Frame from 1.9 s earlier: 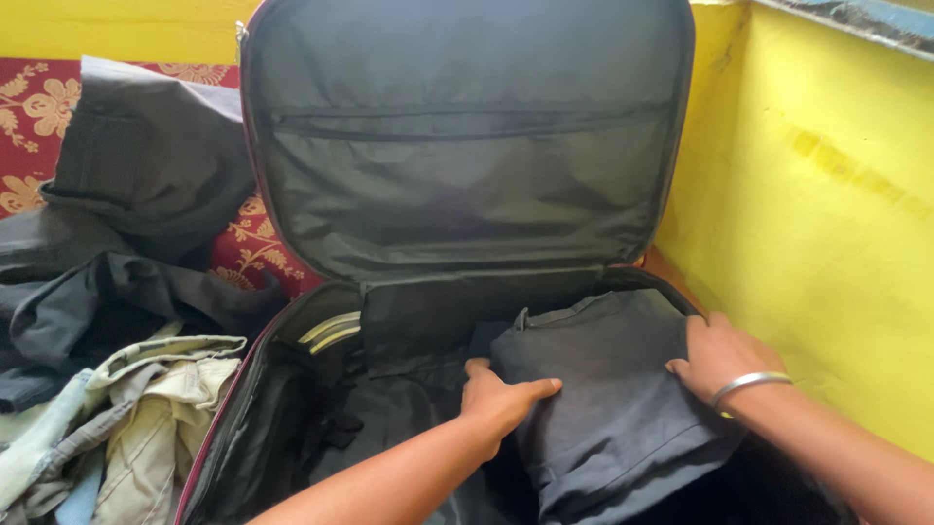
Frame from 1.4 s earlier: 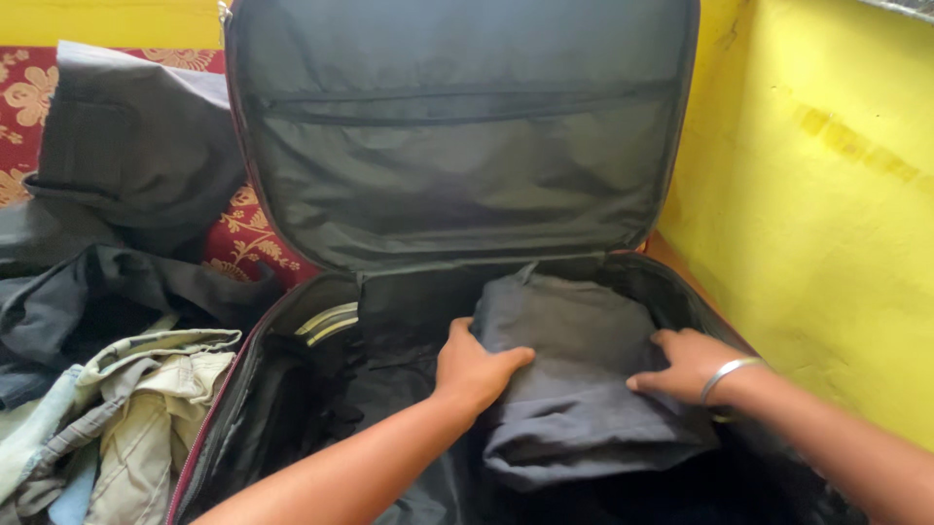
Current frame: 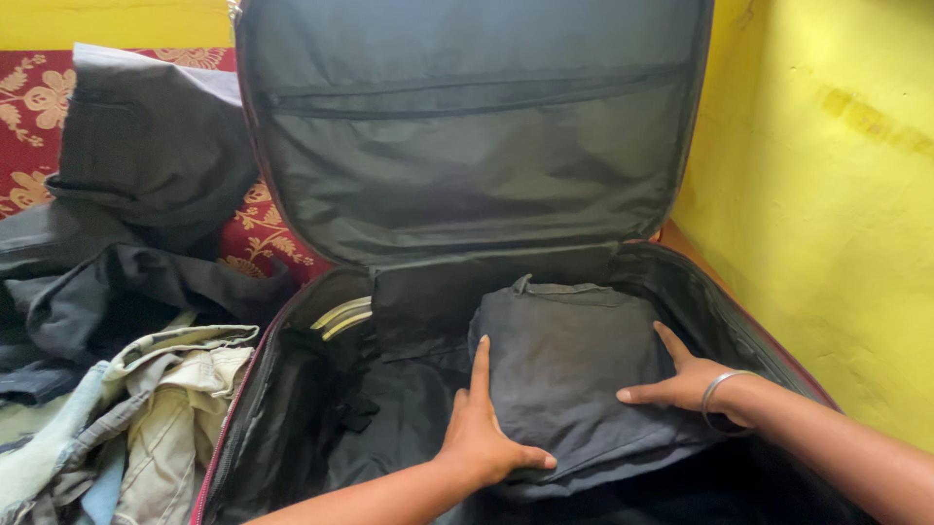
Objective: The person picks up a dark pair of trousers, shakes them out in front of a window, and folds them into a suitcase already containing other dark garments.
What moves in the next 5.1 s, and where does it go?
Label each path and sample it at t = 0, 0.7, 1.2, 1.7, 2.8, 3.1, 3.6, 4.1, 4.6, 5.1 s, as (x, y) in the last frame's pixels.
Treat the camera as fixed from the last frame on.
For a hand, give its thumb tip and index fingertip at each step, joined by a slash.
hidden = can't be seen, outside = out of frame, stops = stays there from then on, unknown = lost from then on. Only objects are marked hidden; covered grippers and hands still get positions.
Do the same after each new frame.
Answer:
folded dark grey trousers: (578, 382) (552, 378) (467, 394) (403, 403) (404, 401) (405, 398) (387, 398) stops
left hand: (547, 469)/(476, 336) (503, 453)/(449, 319) (410, 468)/(355, 347) (356, 460)/(321, 362) outside/(387, 376) (330, 496)/(395, 373) (506, 425)/(501, 320) (529, 448)/(513, 348) (531, 451)/(563, 386) (530, 457)/(560, 384)
right hand: (626, 402)/(662, 327) (615, 410)/(658, 351) (526, 420)/(580, 392) (464, 423)/(493, 364) (464, 456)/(462, 372) (465, 450)/(462, 365) (542, 393)/(528, 335) (657, 455)/(564, 365) (679, 440)/(594, 361) (678, 464)/(600, 360)

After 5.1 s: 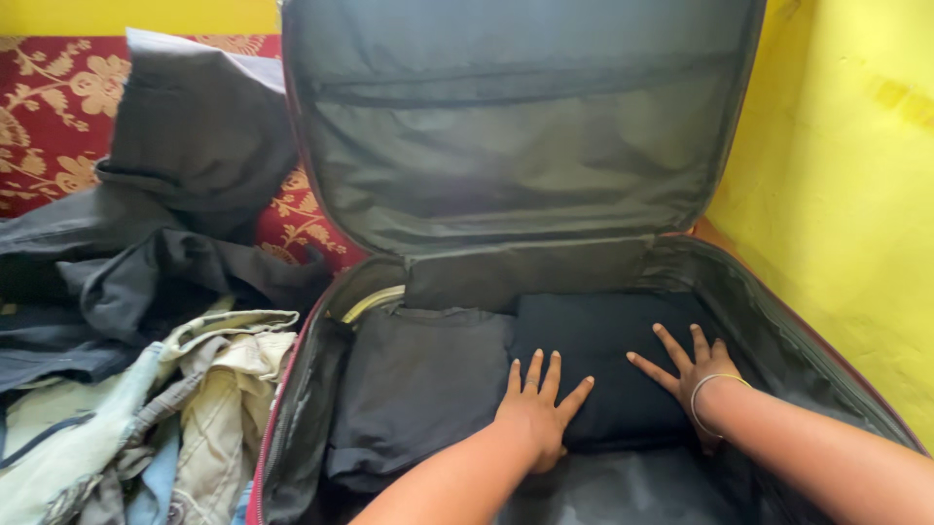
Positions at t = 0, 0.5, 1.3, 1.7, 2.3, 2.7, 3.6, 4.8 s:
dark cargo trousers with drawstring: (146, 226) (146, 226) (146, 226) (146, 226) (146, 226) (146, 226) (122, 260) (261, 241)
left hand: (560, 447)/(590, 376) (562, 397)/(539, 336) (440, 356)/(439, 293) (235, 328)/(226, 266) (121, 367)/(102, 301) (131, 337)/(128, 284) (149, 293)/(110, 244) (72, 282)/(80, 242)
right hand: (709, 458)/(629, 352) (587, 401)/(582, 316) (540, 385)/(531, 298) (307, 290)/(312, 254) (178, 351)/(191, 325) (222, 325)/(225, 318) (166, 307)/(160, 272) (337, 186)/(362, 178)

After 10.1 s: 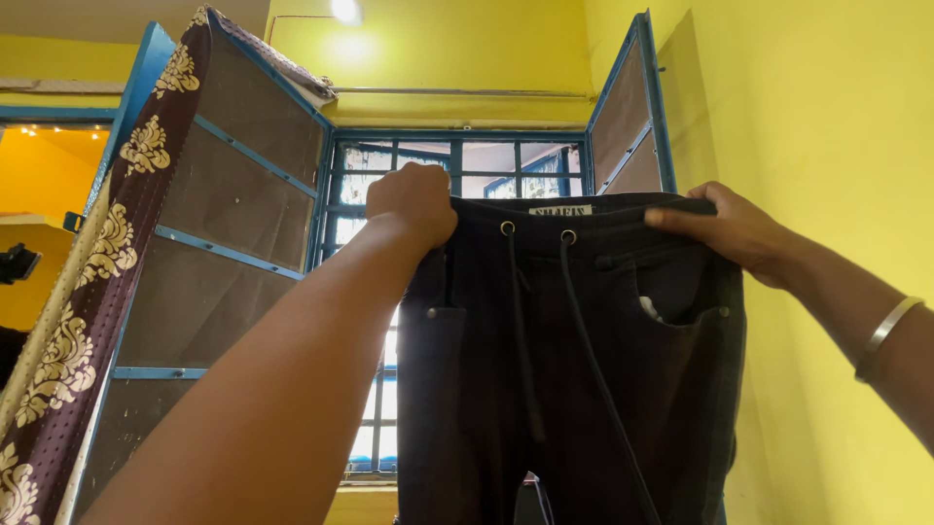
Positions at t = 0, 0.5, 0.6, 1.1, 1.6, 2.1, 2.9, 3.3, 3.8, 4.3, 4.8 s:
dark cargo trousers with drawstring: (569, 394) (572, 414) (569, 426) (549, 429) (535, 430) (540, 431) (553, 448) (565, 464) (582, 463) (547, 481) (538, 498)
left hand: (437, 210)/(438, 202) (456, 256)/(453, 244) (469, 262)/(464, 251) (541, 261)/(510, 259) (504, 276)/(500, 268) (482, 291)/(488, 276) (538, 334)/(533, 334) (555, 407)/(533, 375) outside/(515, 516) (473, 434)/(464, 428) (490, 390)/(491, 391)
right hand: (656, 215)/(678, 213) (657, 267)/(662, 246) (644, 270)/(642, 257) (544, 250)/(548, 245) (535, 259)/(523, 251) (527, 264)/(540, 248) (551, 249)/(570, 234) (559, 264)/(576, 251) (587, 259)/(606, 247) (633, 282)/(665, 271) (643, 384)/(673, 401)

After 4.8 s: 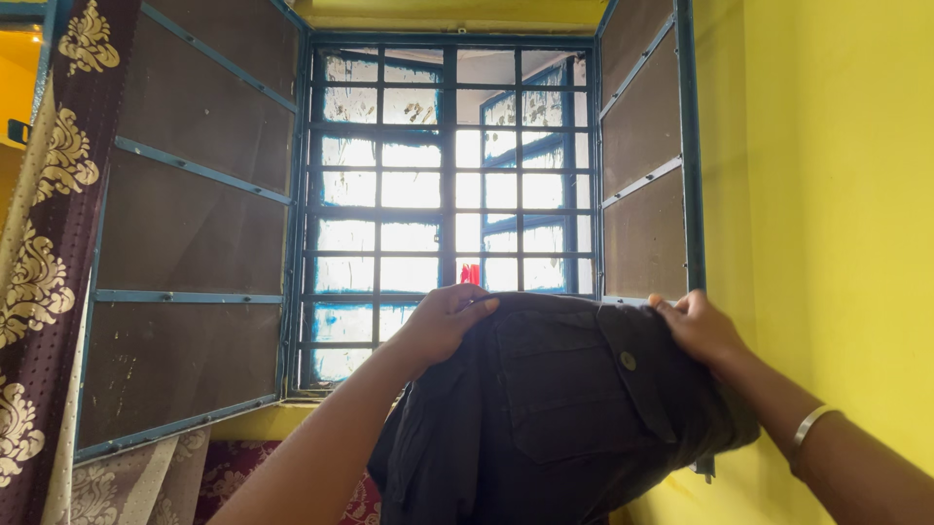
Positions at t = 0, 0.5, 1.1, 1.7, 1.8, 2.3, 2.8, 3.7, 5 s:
dark cargo trousers with drawstring: (540, 408) (532, 427) (554, 446) (560, 466) (581, 462) (657, 465) (675, 459) (574, 470) (543, 468)
left hand: (493, 303)/(493, 305) (544, 257)/(541, 259) (579, 270)/(577, 277) (566, 285)/(563, 302) (564, 288)/(560, 313) (571, 298)/(577, 319) (546, 419)/(562, 430) (429, 369)/(447, 373) (532, 266)/(539, 292)
right hand: (651, 299)/(679, 316) (619, 362)/(617, 386) (584, 256)/(559, 279) (576, 261)/(554, 304) (575, 247)/(560, 301) (567, 228)/(569, 277) (607, 207)/(600, 268) (605, 304)/(617, 343) (555, 279)/(516, 304)

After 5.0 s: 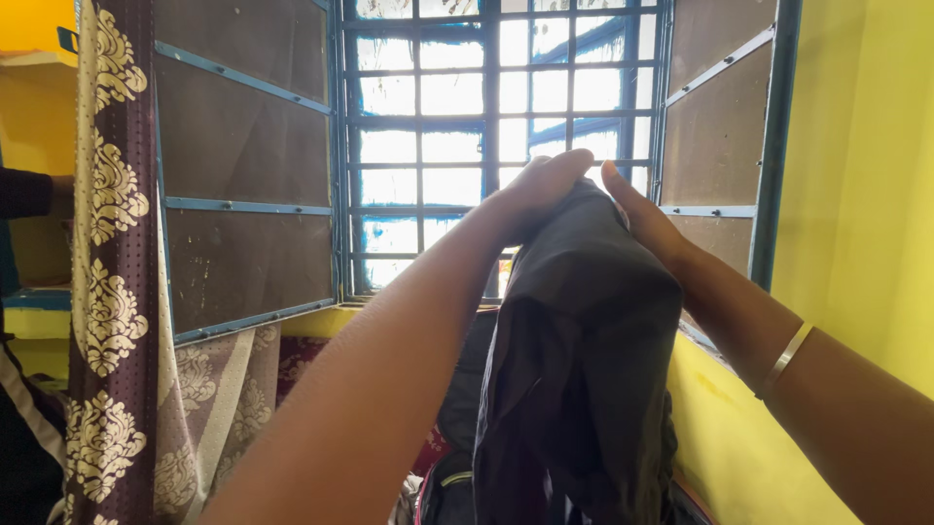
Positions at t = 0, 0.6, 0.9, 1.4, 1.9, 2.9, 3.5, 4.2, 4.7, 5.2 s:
dark cargo trousers with drawstring: (584, 357) (659, 343) (690, 321) (653, 350) (608, 403) (572, 452) (557, 504) (548, 489) (552, 505) (538, 494)
left hand: (583, 155)/(589, 186) (593, 184)/(620, 203) (598, 273)/(623, 301) (500, 374)/(489, 372) (468, 399)/(456, 393) (478, 431)/(457, 413) (444, 480)/(446, 476) (440, 432)/(437, 419) (422, 461)/(413, 458) (423, 457)/(423, 456)
right hand: (608, 166)/(563, 197) (629, 137)/(620, 177) (666, 124)/(649, 175) (695, 171)/(699, 207) (667, 282)/(673, 303) (602, 385)/(615, 391) (618, 457)/(635, 466) (625, 459)/(641, 466) (613, 466)/(619, 464) (463, 455)/(467, 455)

